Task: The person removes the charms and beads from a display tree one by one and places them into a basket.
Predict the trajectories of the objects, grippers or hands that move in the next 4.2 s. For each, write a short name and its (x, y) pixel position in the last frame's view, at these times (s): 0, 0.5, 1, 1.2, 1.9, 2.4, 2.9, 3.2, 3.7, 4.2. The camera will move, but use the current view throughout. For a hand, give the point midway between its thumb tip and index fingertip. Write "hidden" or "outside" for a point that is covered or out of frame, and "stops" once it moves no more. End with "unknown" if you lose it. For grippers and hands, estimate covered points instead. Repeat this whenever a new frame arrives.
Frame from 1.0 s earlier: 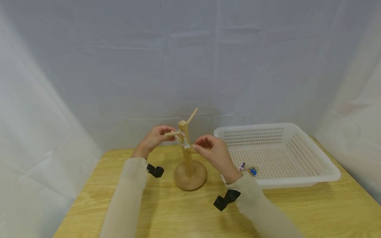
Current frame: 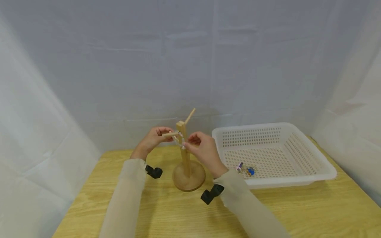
white beaded bracelet: (180, 139) (179, 140) (178, 139) (178, 139) (174, 139) (170, 139) (166, 141) (168, 142) (175, 145) (182, 147)
right hand: (181, 141) (179, 141) (178, 141) (178, 141) (175, 140) (170, 140) (168, 142) (170, 144) (176, 146) (184, 148)

